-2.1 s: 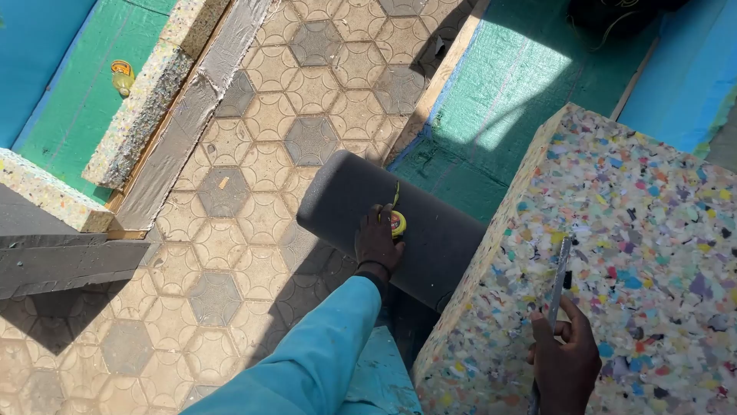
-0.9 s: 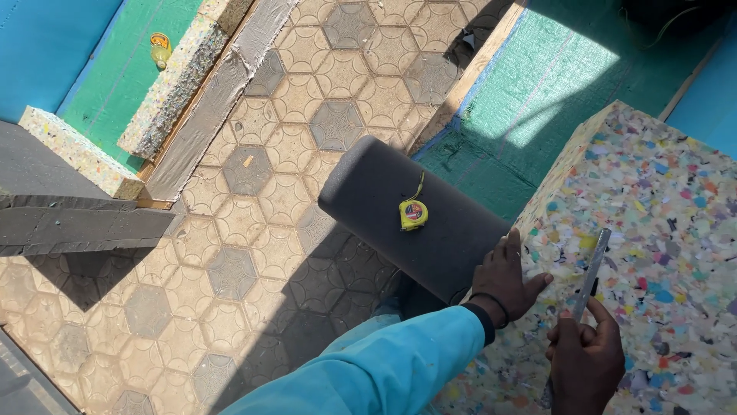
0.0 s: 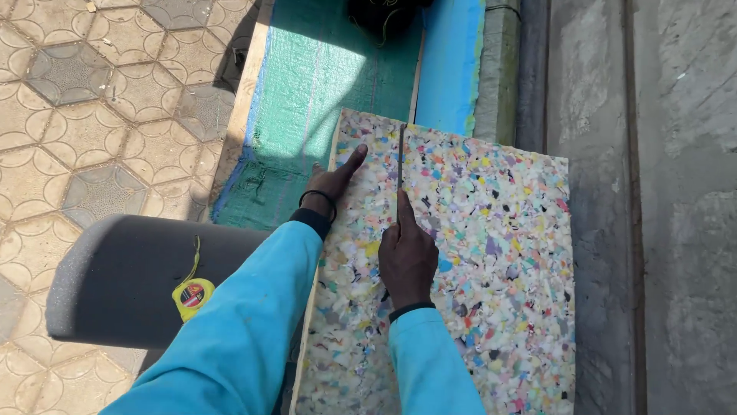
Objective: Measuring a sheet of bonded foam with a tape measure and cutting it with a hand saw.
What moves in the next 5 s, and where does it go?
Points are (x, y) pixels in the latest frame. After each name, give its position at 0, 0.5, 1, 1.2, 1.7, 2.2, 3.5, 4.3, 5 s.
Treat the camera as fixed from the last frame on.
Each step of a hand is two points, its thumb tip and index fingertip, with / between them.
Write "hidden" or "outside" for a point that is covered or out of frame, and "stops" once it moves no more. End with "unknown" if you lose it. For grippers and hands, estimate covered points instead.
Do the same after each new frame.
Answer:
thin hand saw blade: (401, 179) (397, 116) (389, 129) (386, 192) (384, 206) (385, 242) (385, 198) (375, 275) (381, 231)
left hand: (371, 152)/(318, 164) (361, 157)/(334, 169) (355, 157)/(332, 165) (353, 158)/(333, 167) (352, 160)/(332, 169) (361, 156)/(321, 147) (359, 238)/(322, 236) (346, 239)/(327, 232) (346, 240)/(331, 234)
right hand: (400, 231)/(401, 192) (397, 147)/(396, 122) (390, 164)/(390, 140) (386, 247)/(387, 210) (385, 266)/(385, 229) (387, 304)/(388, 263) (385, 250)/(388, 215) (371, 338)/(375, 298) (378, 273)/(381, 236)

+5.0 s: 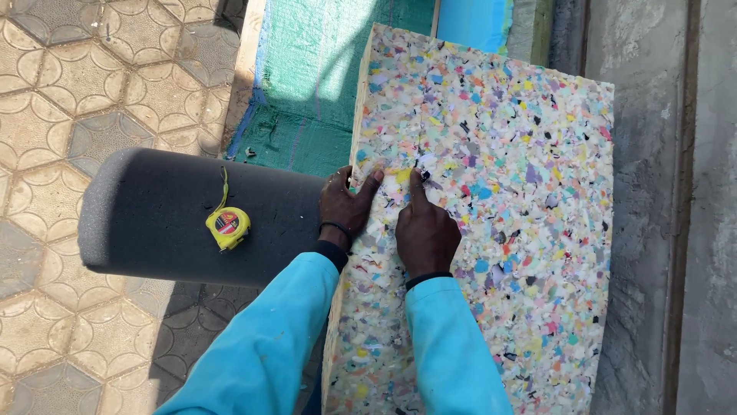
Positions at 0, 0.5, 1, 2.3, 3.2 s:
thin hand saw blade: (416, 165) (417, 259) (411, 217) (403, 326) (397, 338)
left hand: (379, 175)/(360, 172) (396, 234)/(338, 212) (384, 220)/(348, 209) (391, 285)/(337, 237) (362, 323)/(348, 284)
right hand: (412, 208)/(416, 171) (420, 294)/(421, 252) (407, 264)/(409, 228) (400, 384)/(407, 349) (384, 396)/(395, 364)

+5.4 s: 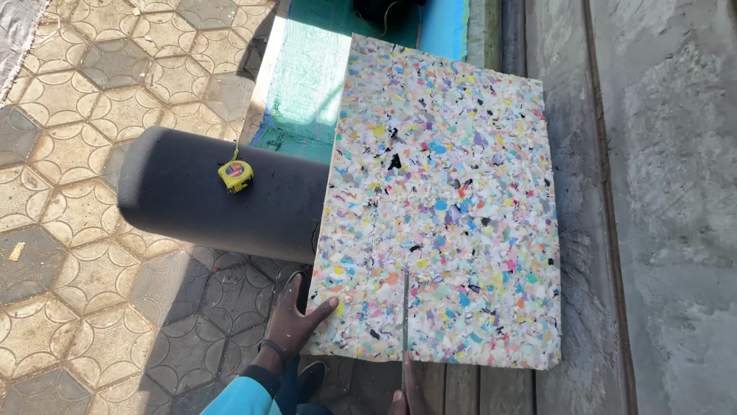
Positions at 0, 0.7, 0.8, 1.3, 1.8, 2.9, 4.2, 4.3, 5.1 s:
thin hand saw blade: (405, 323) (390, 72) (390, 57) (397, 205) (431, 77) (428, 138) (432, 172) (431, 185) (429, 192)
left hand: (338, 303)/(299, 277) (358, 120)/(340, 143) (354, 123)/(339, 144) (367, 112)/(326, 118) (419, 68)/(412, 69) (412, 73)/(412, 73) (395, 191)/(383, 153) (396, 191)/(383, 152) (411, 204)/(382, 152)
right hand: (410, 378)/(413, 343) (389, 108)/(389, 89) (391, 92)/(391, 74) (407, 182)/(413, 154) (432, 112)/(431, 91) (428, 178)/(429, 151) (430, 210)/(434, 180) (433, 228)/(434, 199) (433, 232)/(434, 206)

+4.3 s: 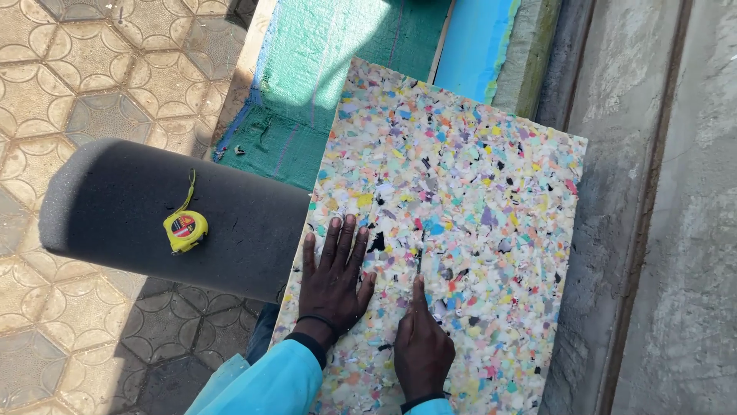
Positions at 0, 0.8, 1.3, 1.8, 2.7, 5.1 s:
thin hand saw blade: (420, 259) (414, 278) (398, 319) (395, 333) (388, 343) (460, 381)
left hand: (374, 273)/(366, 229) (390, 290)/(364, 228) (382, 270)/(371, 223) (381, 267)/(370, 222) (381, 263)/(372, 219) (386, 270)/(376, 222)
right hand: (412, 315)/(420, 278) (409, 329)/(418, 295) (388, 376)/(397, 340) (384, 388)/(394, 355) (373, 382)/(388, 355) (446, 411)/(465, 386)

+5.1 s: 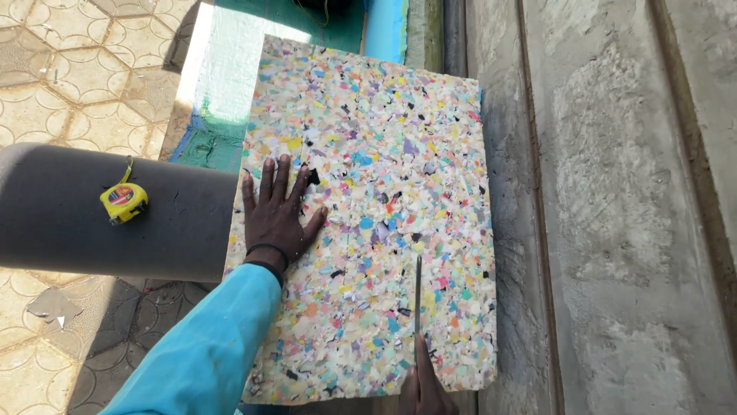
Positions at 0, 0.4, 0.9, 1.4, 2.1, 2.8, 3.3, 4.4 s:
thin hand saw blade: (418, 305) (412, 121) (405, 77) (404, 105) (403, 111) (399, 114) (395, 130) (397, 187)
left hand: (326, 210)/(308, 167) (336, 209)/(307, 163) (390, 218)/(369, 167) (390, 218)/(366, 168) (390, 215)/(366, 167) stops
right hand: (412, 339)/(423, 308) (411, 166)/(416, 139) (406, 110)/(408, 90) (406, 137)/(407, 114) (405, 144)/(407, 121) (400, 151)/(403, 127) (401, 168)/(400, 142) (396, 232)/(401, 201)

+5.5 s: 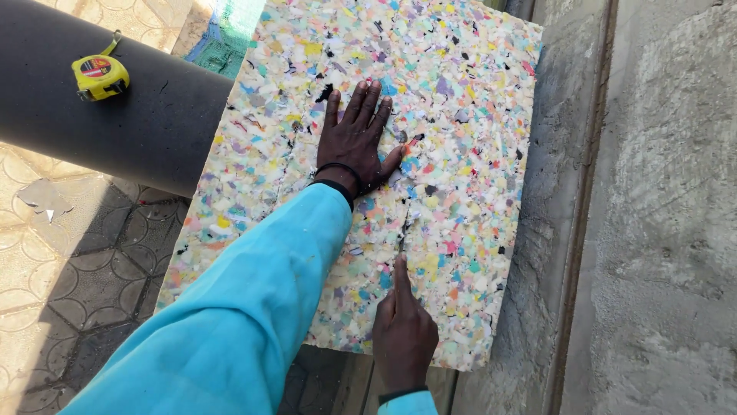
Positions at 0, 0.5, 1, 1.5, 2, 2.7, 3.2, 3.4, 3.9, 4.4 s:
thin hand saw blade: (404, 236) (395, 266) (393, 272) (385, 296) (391, 285) (453, 295) (501, 303) (526, 182) (529, 158) (512, 153)
multicoloured bonded foam sheet: (371, 133) (371, 133) (371, 133) (371, 133) (371, 133) (371, 133) (371, 133) (371, 133) (386, 142) (378, 136)
left hand: (407, 147)/(391, 96) (407, 147)/(391, 96) (407, 145)/(392, 95) (406, 147)/(392, 96) (408, 145)/(393, 95) (412, 147)/(397, 96) (410, 147)/(397, 98) (403, 151)/(392, 100) (300, 73)/(229, 39) (273, 68)/(232, 70)
right hand: (392, 291)/(405, 252) (382, 320)/(397, 283) (380, 325)/(396, 288) (372, 349)/(385, 310) (377, 328)/(391, 298) unknown

